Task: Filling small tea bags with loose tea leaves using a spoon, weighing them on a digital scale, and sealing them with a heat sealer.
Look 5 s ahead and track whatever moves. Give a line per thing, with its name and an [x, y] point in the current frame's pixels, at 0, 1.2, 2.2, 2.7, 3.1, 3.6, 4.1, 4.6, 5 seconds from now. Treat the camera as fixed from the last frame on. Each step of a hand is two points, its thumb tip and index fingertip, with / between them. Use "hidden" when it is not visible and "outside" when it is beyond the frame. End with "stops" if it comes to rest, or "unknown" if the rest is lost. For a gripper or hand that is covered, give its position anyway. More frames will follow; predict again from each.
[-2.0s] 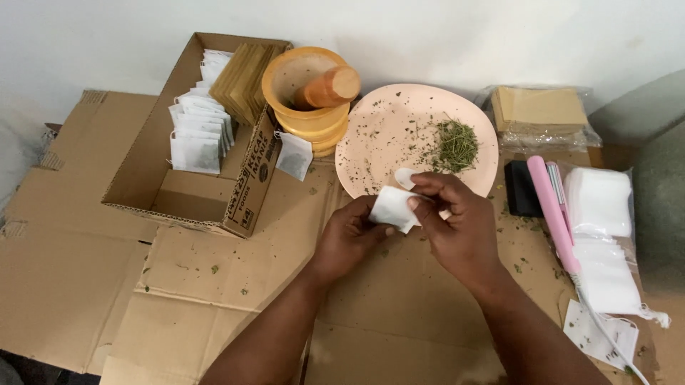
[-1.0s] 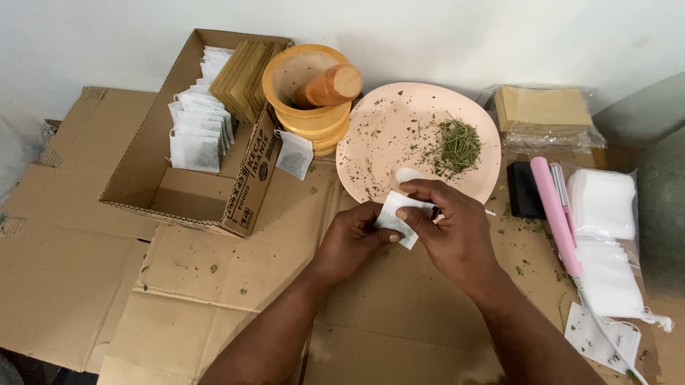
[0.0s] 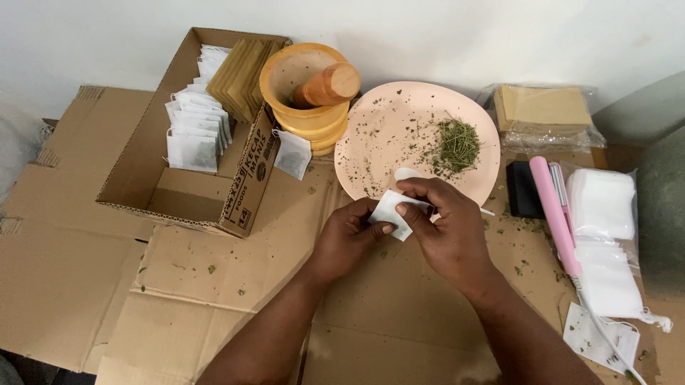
pink heat sealer: [555, 215] [556, 214] [489, 211] [442, 218] [439, 222] [438, 222] [438, 223] [441, 222] [443, 220]
left hand: [396, 226]/[395, 215] [388, 219]/[388, 211] [380, 217]/[385, 206] [381, 215]/[387, 209] [386, 222]/[395, 208] [386, 221]/[393, 209] [386, 221]/[393, 211] [390, 225]/[397, 209] [392, 226]/[398, 213]
right hand: [401, 203]/[399, 185] [555, 198]/[572, 185] [502, 250]/[498, 190] [446, 247]/[450, 201] [443, 249]/[446, 208] [443, 247]/[446, 208] [444, 246]/[447, 210] [445, 245]/[448, 209] [449, 242]/[452, 209]

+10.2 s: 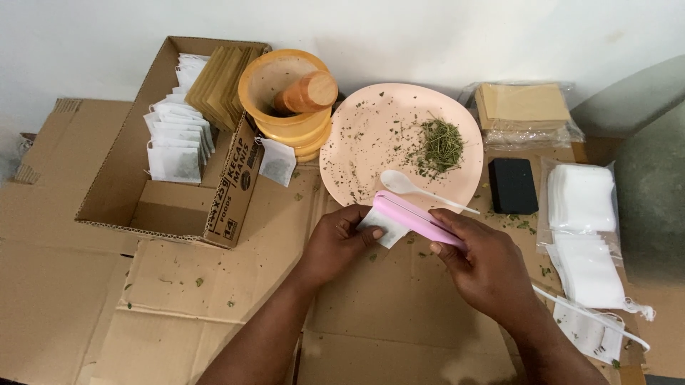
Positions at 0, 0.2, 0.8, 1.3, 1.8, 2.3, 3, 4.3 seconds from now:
filled white tea bag: [385, 225] [385, 225] [385, 224] [385, 225] [386, 225] [385, 225] [386, 221] [357, 214]
pink heat sealer: [427, 226] [427, 226] [427, 226] [428, 226] [428, 226] [427, 226] [475, 202] [542, 208]
left hand: [383, 232]/[388, 213] [383, 232]/[388, 214] [381, 230]/[388, 214] [382, 230]/[388, 212] [382, 230]/[388, 214] [382, 230]/[388, 215] [380, 228]/[385, 213] [346, 217]/[340, 193]
right hand: [435, 247]/[436, 213] [434, 248]/[435, 212] [435, 247]/[436, 213] [435, 248]/[434, 213] [435, 247]/[434, 213] [434, 249]/[434, 213] [468, 231]/[475, 187] [530, 212]/[557, 185]

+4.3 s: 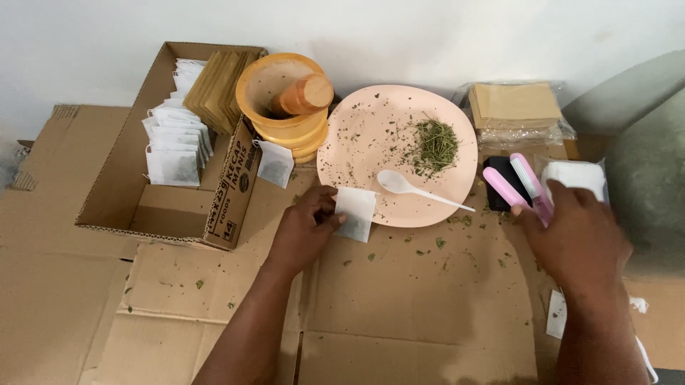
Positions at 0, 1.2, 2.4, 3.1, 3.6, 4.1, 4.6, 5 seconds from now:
kraft paper sachet: [516, 102] [513, 99] [424, 160] [383, 232] [374, 226] [387, 247] stops
left hand: [343, 217]/[337, 194] [327, 194]/[324, 186] [330, 201]/[328, 187] [351, 212]/[336, 180] [357, 220]/[364, 208] [371, 242]/[374, 211] [382, 251]/[375, 212] [375, 247]/[372, 225]
right hand: [523, 209]/[549, 181] [472, 121]/[481, 116] [469, 160]/[473, 160] [428, 258]/[429, 266] [390, 269]/[399, 255] [418, 245]/[427, 223] [415, 248]/[422, 229] [412, 250]/[418, 235]

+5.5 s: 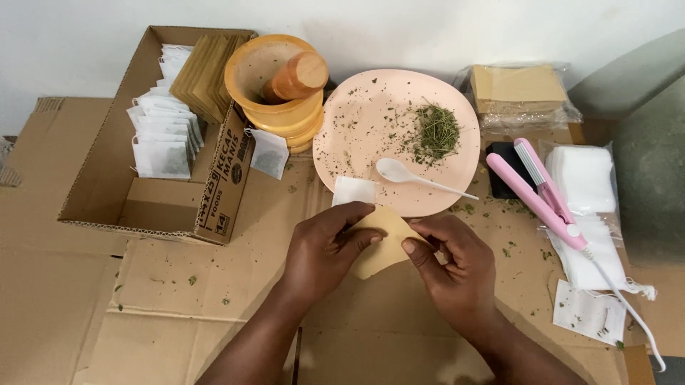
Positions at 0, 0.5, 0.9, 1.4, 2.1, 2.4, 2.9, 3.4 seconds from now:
left hand: [376, 235]/[369, 208] [377, 237]/[371, 211] [380, 238]/[377, 213] [378, 239]/[376, 214] [373, 253]/[379, 214] [380, 262]/[380, 215] [372, 258]/[368, 215] [368, 252]/[365, 217]
right hand: [409, 243]/[412, 224] [409, 240]/[412, 224] [407, 240]/[407, 237] [407, 242]/[408, 228] [413, 241]/[405, 227] [421, 236]/[423, 249] [417, 242]/[410, 252] [412, 242]/[400, 259]

